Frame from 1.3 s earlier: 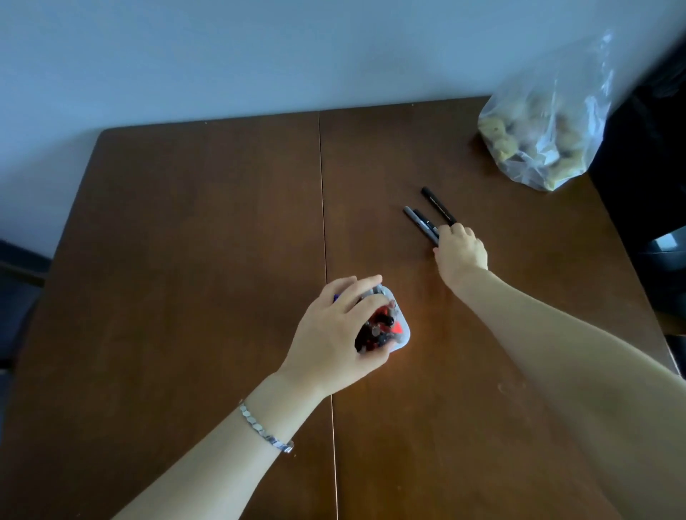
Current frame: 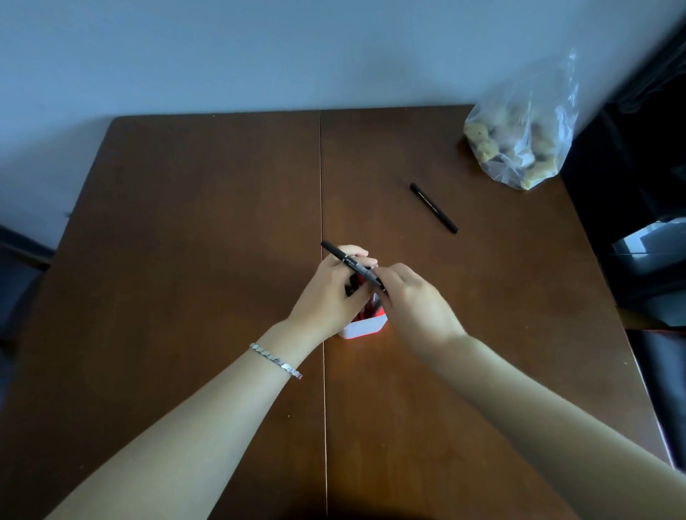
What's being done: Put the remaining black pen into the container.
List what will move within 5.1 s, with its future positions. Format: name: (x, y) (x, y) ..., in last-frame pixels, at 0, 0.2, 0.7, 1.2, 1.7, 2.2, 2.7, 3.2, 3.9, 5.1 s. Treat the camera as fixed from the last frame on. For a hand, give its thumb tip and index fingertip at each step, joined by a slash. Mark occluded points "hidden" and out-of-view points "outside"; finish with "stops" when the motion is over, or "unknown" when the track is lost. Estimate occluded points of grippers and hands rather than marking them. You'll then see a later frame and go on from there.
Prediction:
white and red pen container: (363, 309) (364, 305) (365, 305) (363, 305) (360, 298) (363, 296) (360, 301) (358, 307) (360, 303) (225, 254)
gray pen: (388, 287) (382, 304) (387, 303) (387, 303) hidden hidden hidden hidden hidden hidden
black marker with silver label: (355, 267) (386, 270) (409, 269) (411, 308) (397, 308) (385, 308) (385, 308) hidden hidden hidden
black pen: (434, 208) (434, 208) (434, 208) (434, 208) (434, 208) (429, 202) (446, 267) (387, 314) (383, 309) hidden
left hand: (374, 281)/(377, 264) (366, 280)/(375, 263) (377, 310)/(376, 264) (368, 289)/(372, 260) (368, 328)/(357, 254) (370, 328)/(359, 258) (354, 311)/(349, 273) (346, 302)/(350, 268) (371, 332)/(347, 267) (224, 276)/(218, 225)
right hand: (386, 293)/(376, 279) (392, 291)/(389, 277) (410, 279)/(403, 274) (409, 304)/(405, 302) (351, 328)/(360, 281) (432, 220)/(445, 206) (481, 270)/(459, 267) (400, 316)/(396, 311) (380, 318)/(375, 302) (355, 300)/(351, 297)

